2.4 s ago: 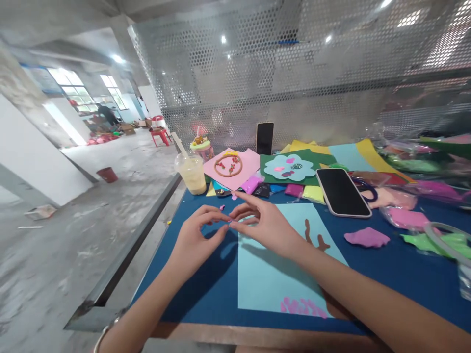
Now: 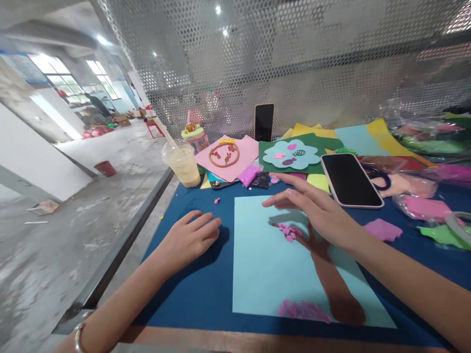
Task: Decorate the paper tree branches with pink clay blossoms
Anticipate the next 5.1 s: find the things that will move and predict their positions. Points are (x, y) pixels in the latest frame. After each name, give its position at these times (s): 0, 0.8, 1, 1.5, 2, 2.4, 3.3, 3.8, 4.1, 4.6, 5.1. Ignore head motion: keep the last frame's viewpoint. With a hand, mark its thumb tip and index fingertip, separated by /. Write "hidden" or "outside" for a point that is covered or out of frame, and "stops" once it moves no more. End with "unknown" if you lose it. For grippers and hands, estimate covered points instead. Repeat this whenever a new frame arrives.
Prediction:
small pink clay blossom: hidden (265, 219) (267, 223) (267, 224) (266, 223) (265, 222) (347, 160) (349, 167) (344, 171) stops
left hand: (216, 231)/(217, 235) (253, 217)/(256, 219) (258, 223)/(260, 225) (259, 225)/(260, 230) (263, 229)/(263, 223) (260, 220)/(263, 218) (335, 239)/(324, 238) (361, 230)/(350, 229) (357, 229)/(349, 233) (379, 237)/(380, 242) (376, 258)/(377, 258)
right hand: (284, 188)/(269, 177) (284, 215)/(258, 216) (285, 217)/(259, 220) (285, 218)/(259, 221) (288, 216)/(259, 218) (283, 218)/(254, 220) (376, 165)/(341, 161) (374, 172)/(342, 168) (366, 176)/(338, 172) stops

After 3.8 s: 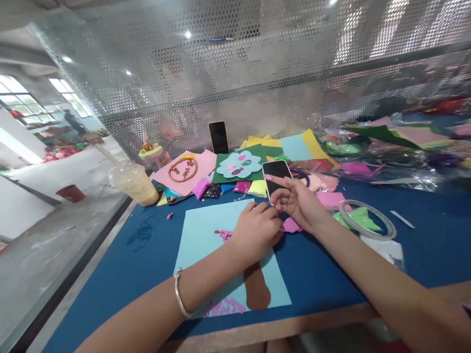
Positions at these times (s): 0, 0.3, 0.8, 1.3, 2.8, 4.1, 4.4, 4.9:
tiny pink clay petal: hidden hidden (277, 233) hidden hidden hidden hidden (288, 258)
left hand: (280, 230)/(274, 230) (277, 229)/(273, 234) (278, 235)/(279, 239) (283, 253)/(287, 252) (286, 258)/(283, 264) (275, 263)/(284, 260) (282, 270)/(285, 267) (281, 266)/(289, 258)
right hand: (283, 181)/(266, 179) (280, 184)/(265, 182) (277, 186)/(263, 183) stops

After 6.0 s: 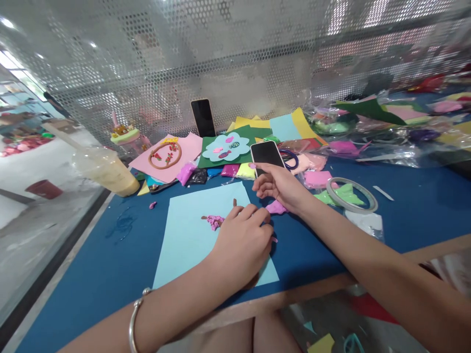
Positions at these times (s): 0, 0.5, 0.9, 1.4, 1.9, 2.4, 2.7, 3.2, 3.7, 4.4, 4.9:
small pink clay blossom: (252, 166) (253, 165) (253, 165) (252, 165) (253, 165) (240, 169) (240, 170) (248, 175) (250, 174) (246, 175) (245, 175)
tiny pink clay petal: (275, 240) (275, 240) (275, 239) (274, 229) (273, 217) (237, 167) hidden hidden hidden hidden hidden
left hand: (272, 236)/(268, 239) (271, 236)/(268, 242) (269, 232)/(268, 235) (269, 234)/(269, 238) (265, 213)/(270, 216) (238, 167)/(240, 165) (238, 170)/(240, 168) (247, 176)/(247, 169) (247, 177)/(248, 176) (244, 179)/(244, 171) (245, 180)/(243, 170)
right hand: (261, 169)/(249, 166) (261, 168)/(250, 167) (262, 167)/(250, 166) (261, 167)/(250, 168) (259, 168)/(247, 166) (254, 178)/(237, 171) (249, 176)/(237, 173) (247, 176)/(242, 178) (250, 173)/(248, 186) (254, 175)/(241, 177) (253, 177)/(239, 178)

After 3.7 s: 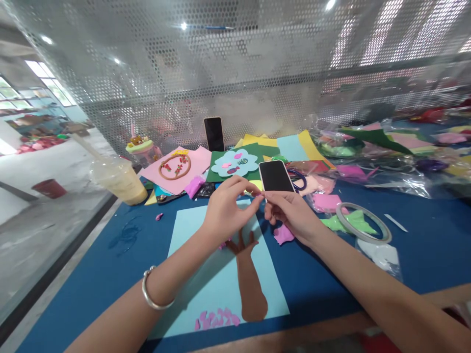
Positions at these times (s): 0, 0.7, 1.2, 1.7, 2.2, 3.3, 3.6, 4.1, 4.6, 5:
small pink clay blossom: (263, 194) (258, 194) (257, 195) (268, 179) (266, 182) (263, 185) stops
left hand: (260, 197)/(260, 196) (256, 199)/(257, 191) (257, 199)/(256, 190) (277, 222)/(276, 222) (273, 230)/(271, 231) (278, 269)/(292, 263) (281, 272)/(293, 266) (279, 271)/(295, 264) (280, 268)/(296, 260) (289, 255)/(283, 259)
right hand: (264, 194)/(260, 206) (267, 196)/(253, 196) (266, 197)/(251, 197) (278, 188)/(264, 181) (276, 190)/(261, 182) (274, 192)/(258, 185) stops

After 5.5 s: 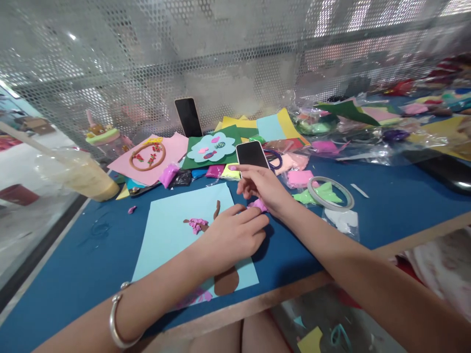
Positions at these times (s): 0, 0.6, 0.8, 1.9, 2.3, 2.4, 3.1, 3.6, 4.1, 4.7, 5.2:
small pink clay blossom: (233, 168) (234, 168) (232, 166) (227, 181) (227, 182) (227, 181) (224, 184) (223, 185) (237, 176) (235, 173) (233, 172)
left hand: (262, 231)/(253, 239) (255, 214)/(254, 218) (229, 188)/(234, 191) (218, 185)/(221, 191) (219, 186)/(222, 192) (220, 185)/(222, 192) (223, 188)/(223, 175) (225, 187)/(224, 178) (219, 188)/(219, 182) (245, 212)/(243, 210) (241, 213)/(244, 218)
right hand: (243, 175)/(229, 169) (243, 175)/(230, 168) (241, 174)/(227, 168) (228, 191)/(218, 187) (227, 189)/(218, 188) (225, 189)/(218, 190) (226, 185)/(222, 190) (227, 189)/(221, 194) (239, 179)/(229, 175) stops

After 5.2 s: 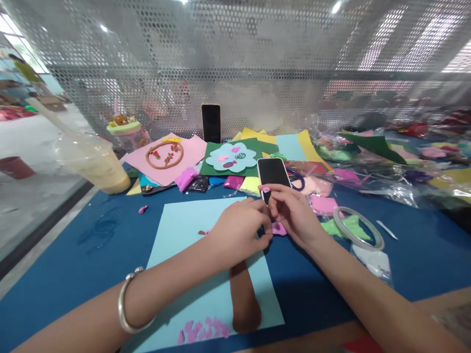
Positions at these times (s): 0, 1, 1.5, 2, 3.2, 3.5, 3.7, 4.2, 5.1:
small pink clay blossom: (265, 188) (267, 185) (268, 184) (274, 170) (264, 180) (262, 180) (268, 173) (273, 170) (272, 173)
left hand: (268, 234)/(269, 239) (284, 243)/(287, 249) (282, 235)/(293, 230) (255, 208)/(263, 183) (255, 211)/(261, 183) (256, 210)/(263, 186) (262, 222)/(270, 204) (263, 235)/(256, 229) (265, 234)/(262, 235)
right hand: (271, 195)/(260, 190) (276, 194)/(261, 186) (276, 192)/(263, 184) (274, 200)/(271, 167) (266, 206)/(264, 173) (266, 203)/(262, 173) (268, 199)/(267, 171) (266, 194)/(272, 169) (263, 197)/(271, 172)

